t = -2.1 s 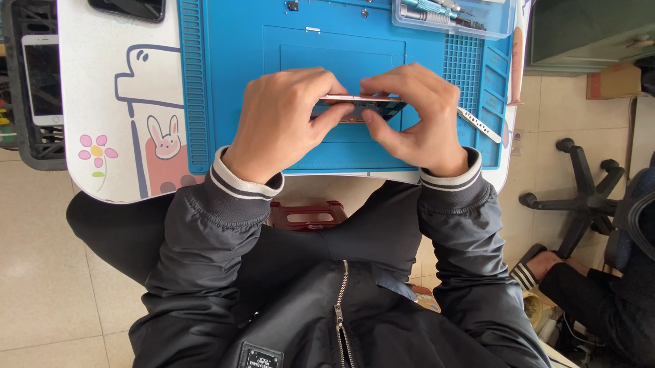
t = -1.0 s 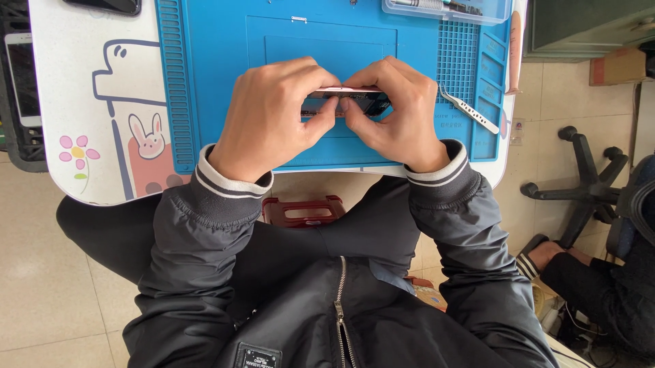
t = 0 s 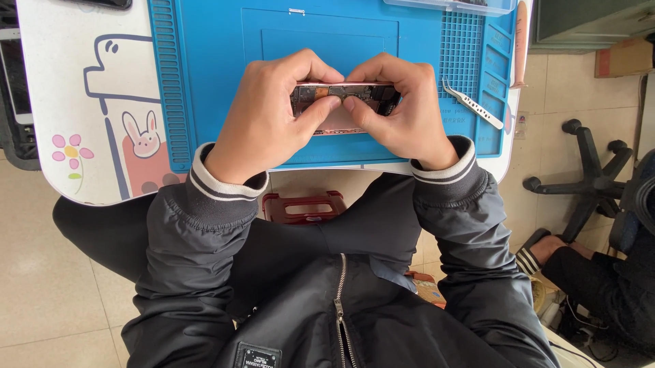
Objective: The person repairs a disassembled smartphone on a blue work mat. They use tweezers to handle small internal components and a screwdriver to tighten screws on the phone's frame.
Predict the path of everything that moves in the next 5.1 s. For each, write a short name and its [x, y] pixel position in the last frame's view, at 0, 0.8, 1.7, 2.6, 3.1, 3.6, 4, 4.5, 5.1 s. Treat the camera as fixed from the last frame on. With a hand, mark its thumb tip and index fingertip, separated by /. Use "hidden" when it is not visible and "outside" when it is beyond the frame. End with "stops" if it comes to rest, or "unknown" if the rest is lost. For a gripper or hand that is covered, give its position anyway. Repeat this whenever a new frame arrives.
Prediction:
opened rose-gold smartphone: [343, 106] [341, 108] [336, 109] [331, 101] [338, 92] stops
silver precision screwdriver: hidden hidden hidden hidden hidden hidden [533, 38] [486, 47] [481, 49]
left hand: [335, 97]/[336, 86] [340, 105]/[339, 95] [335, 102]/[335, 90] [326, 90]/[320, 73] [330, 80]/[324, 66] [322, 79]/[322, 80] [322, 76]/[326, 80] [322, 75]/[323, 79] [328, 85]/[331, 59]

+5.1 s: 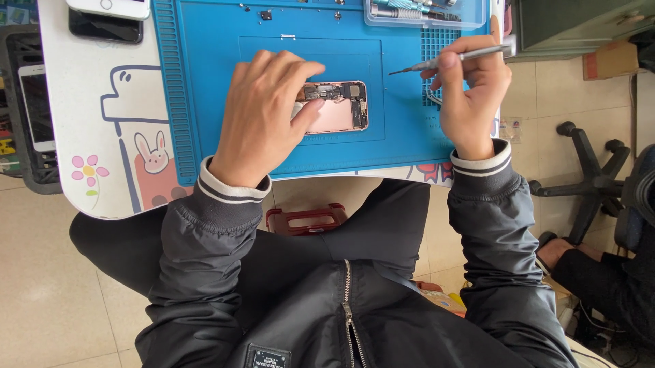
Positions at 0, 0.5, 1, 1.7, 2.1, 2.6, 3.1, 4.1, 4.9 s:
silver precision screwdriver: [452, 59] [387, 44] [403, 37] [390, 67] [387, 57] [391, 56] [388, 59] [387, 62] [392, 59]
left hand: [319, 99]/[319, 76] [327, 87]/[321, 81] [298, 74]/[295, 73] [309, 86]/[309, 87] [327, 90]/[323, 88] [323, 86]/[317, 92] [328, 85]/[320, 90] [326, 84]/[319, 88] [328, 83]/[324, 84]
right hand: [445, 52]/[444, 57] [385, 36]/[381, 44] [398, 29]/[392, 40] [379, 60]/[374, 87] [387, 47]/[374, 57] [392, 46]/[378, 55] [390, 52]/[378, 56] [385, 55]/[375, 60] [391, 51]/[378, 57]

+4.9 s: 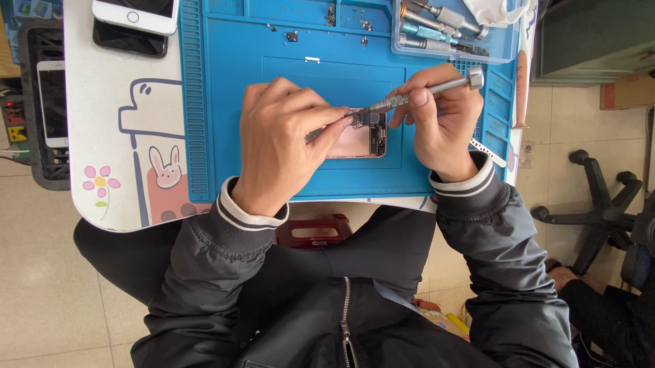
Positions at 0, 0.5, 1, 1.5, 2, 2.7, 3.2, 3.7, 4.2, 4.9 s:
silver precision screwdriver: [418, 95] [418, 95] [426, 85] [377, 94] [375, 93] [372, 99] [372, 98] [367, 104] stops
left hand: [350, 113]/[346, 114] [350, 112]/[346, 113] [333, 116]/[334, 105] [323, 114]/[321, 121] [321, 114]/[320, 122] [322, 114]/[321, 122] [320, 112]/[321, 123] stops
right hand: [419, 90]/[403, 91] [420, 89]/[404, 90] [435, 78]/[416, 81] [371, 93]/[362, 96] [368, 90]/[364, 96] [362, 95]/[359, 98] [364, 93]/[361, 98] [344, 99]/[352, 95] [379, 97]/[367, 62] [362, 79]/[363, 59]

